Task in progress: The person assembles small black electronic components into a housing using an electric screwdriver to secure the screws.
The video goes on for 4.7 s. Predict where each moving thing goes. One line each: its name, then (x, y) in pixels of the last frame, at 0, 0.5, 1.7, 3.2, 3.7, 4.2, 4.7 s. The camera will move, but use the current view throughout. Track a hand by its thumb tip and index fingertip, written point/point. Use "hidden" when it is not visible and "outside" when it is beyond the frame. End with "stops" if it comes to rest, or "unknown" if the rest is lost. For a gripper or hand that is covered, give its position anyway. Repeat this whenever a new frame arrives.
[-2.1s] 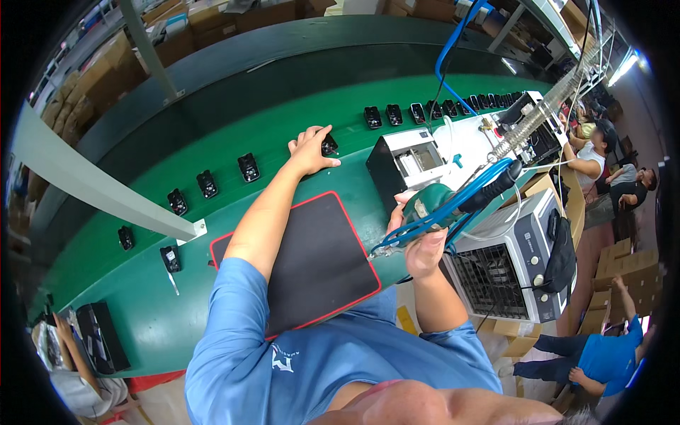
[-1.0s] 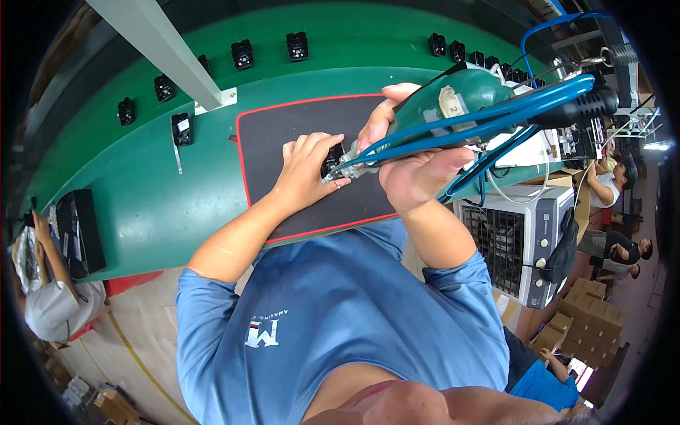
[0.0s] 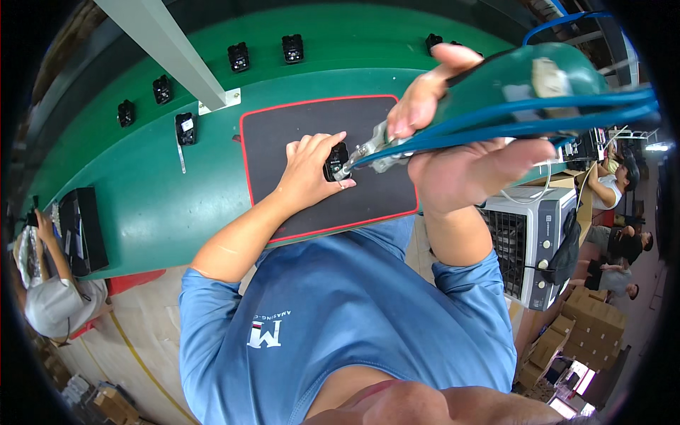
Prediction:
green electric screwdriver: (510, 98) (470, 90) (432, 101) (433, 100) (497, 79) (493, 140) (501, 146)
small black plastic housing: (337, 161) (339, 164) (338, 167) (339, 167) (336, 161) (315, 50) (295, 48)
left hand: (348, 187)/(343, 135) (351, 190)/(346, 139) (350, 189)/(345, 141) (351, 187)/(346, 140) (348, 183)/(342, 137) (321, 64)/(312, 32) (390, 66)/(393, 27)
right hand: (564, 170)/(432, 43) (522, 152)/(398, 68) (467, 159)/(364, 85) (468, 157)/(367, 87) (548, 141)/(430, 33) (504, 176)/(453, 116) (508, 181)/(470, 124)

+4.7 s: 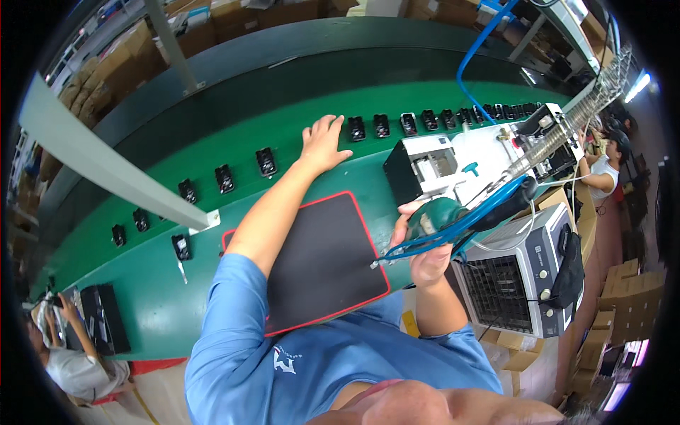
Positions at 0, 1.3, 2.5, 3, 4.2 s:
green electric screwdriver: (438, 221) (345, 221) (329, 213) (331, 221) (444, 222)
small black plastic housing: (356, 129) (301, 262) (303, 267) (300, 267) (267, 162)
left hand: (346, 155)/(339, 115) (325, 279)/(309, 237) (326, 277)/(311, 238) (326, 278)/(310, 241) (359, 156)/(352, 118)
right hand: (446, 257)/(407, 206) (365, 273)/(304, 208) (353, 261)/(292, 200) (348, 268)/(292, 214) (450, 259)/(415, 208)

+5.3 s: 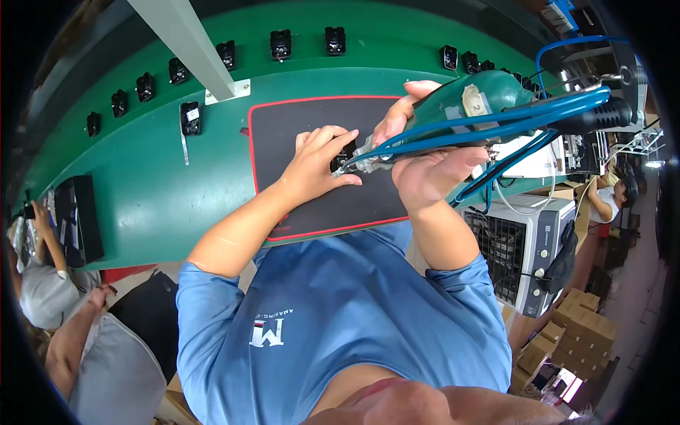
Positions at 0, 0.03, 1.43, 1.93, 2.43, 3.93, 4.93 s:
green electric screwdriver: (470, 110) (468, 111) (459, 97) (452, 89) (509, 155) (495, 95) (488, 119)
small black plastic housing: (343, 155) (341, 156) (348, 158) (354, 158) (378, 49) (354, 40) (354, 40)
small black plastic housing: (449, 57) (449, 57) (449, 57) (449, 57) (449, 57) (345, 151) (349, 154)
left hand: (355, 185)/(356, 132) (356, 186)/(357, 133) (359, 182)/(355, 133) (358, 181)/(352, 133) (376, 67)/(369, 31) (349, 175)/(347, 127) (355, 179)/(358, 127)
right hand: (498, 170)/(404, 80) (492, 169)/(403, 81) (495, 152)/(394, 71) (494, 140)/(399, 66) (515, 191)/(466, 124) (530, 157)/(426, 57) (516, 172)/(429, 82)

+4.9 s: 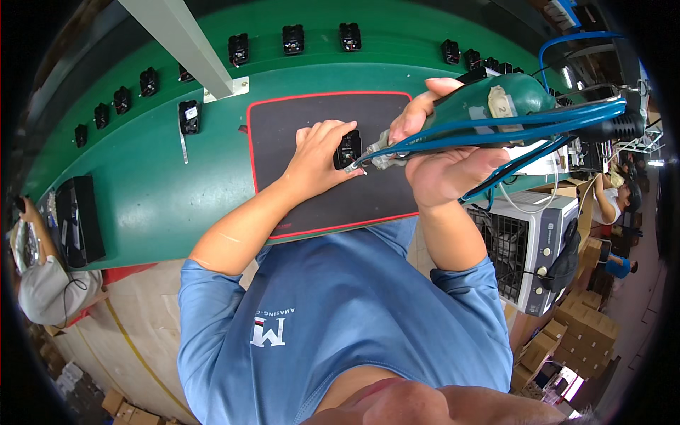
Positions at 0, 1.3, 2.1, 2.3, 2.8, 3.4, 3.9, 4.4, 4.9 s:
green electric screwdriver: (489, 113) (487, 120) (482, 112) (480, 110) (476, 108) (467, 108) (461, 92) (460, 97) (476, 81)
right hand: (518, 169)/(427, 76) (519, 177)/(425, 78) (516, 168)/(417, 75) (505, 167)/(415, 79) (501, 163)/(412, 78) (493, 161)/(405, 82) (499, 143)/(394, 66) (493, 153)/(392, 71) (520, 131)/(417, 55)

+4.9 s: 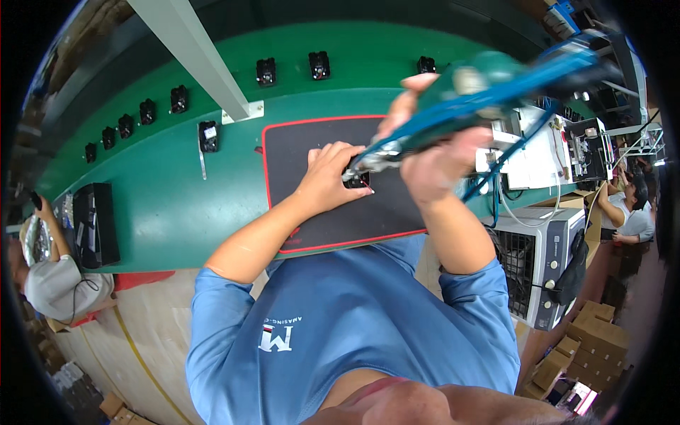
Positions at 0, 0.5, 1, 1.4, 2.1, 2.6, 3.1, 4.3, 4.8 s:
green electric screwdriver: (463, 102) (501, 169) (513, 174) (493, 151) (467, 126) (485, 121) (445, 119) (511, 161) (514, 183)
small black plastic housing: (356, 172) (368, 62) (348, 63) stops
small black plastic housing: (426, 66) (426, 66) (429, 68) (387, 133) (354, 174) (355, 171) (356, 177) (384, 85) (364, 63)
left hand: (365, 193)/(362, 149) (364, 78)/(356, 46) (416, 88)/(417, 51) (378, 153)/(378, 114) (367, 200)/(364, 151) (368, 198)/(365, 151) (368, 198)/(366, 152) (388, 105)/(383, 67) (415, 89)/(419, 52)
right hand: (505, 145)/(411, 81) (511, 200)/(469, 141) (521, 209)/(485, 152) (504, 180)/(459, 131) (489, 180)/(409, 103) (514, 175)/(425, 90) (469, 165)/(389, 96) (526, 202)/(468, 135) (525, 213)/(485, 158)

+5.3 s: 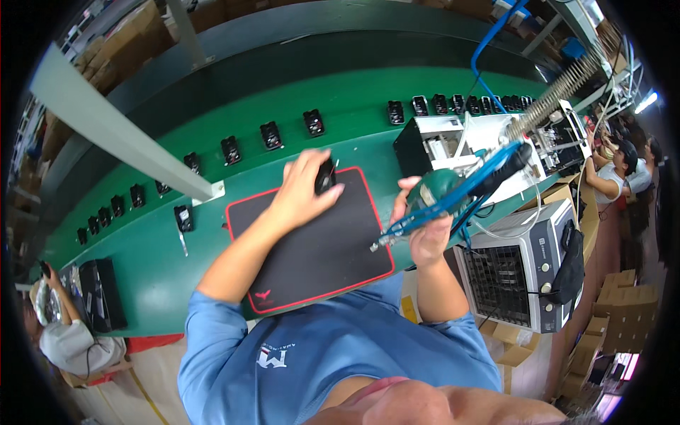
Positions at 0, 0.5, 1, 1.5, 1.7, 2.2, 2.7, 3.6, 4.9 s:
green electric screwdriver: (436, 195) (364, 174) (364, 179) (375, 160) (342, 171) (341, 172) (355, 168) (432, 207) (372, 164)
small black plastic housing: (324, 176) (305, 230) (303, 234) (302, 236) (300, 238) (297, 239) (296, 242) (329, 117) (273, 146)
small black plastic housing: (395, 112) (395, 112) (395, 112) (395, 112) (395, 112) (395, 112) (395, 112) (395, 112) (309, 230)
left hand: (337, 191)/(328, 152) (329, 250)/(317, 206) (330, 251)/(318, 209) (329, 251)/(317, 208) (331, 250)/(319, 209) (330, 249)/(318, 209) (339, 248)/(327, 206) (341, 132)/(330, 102) (328, 252)/(316, 205)
right hand: (446, 228)/(401, 183) (397, 229)/(316, 157) (389, 227)/(319, 171) (419, 218)/(312, 141) (369, 215)/(303, 163) (365, 217)/(303, 165) (377, 199)/(323, 152) (447, 241)/(398, 188) (403, 216)/(319, 147)

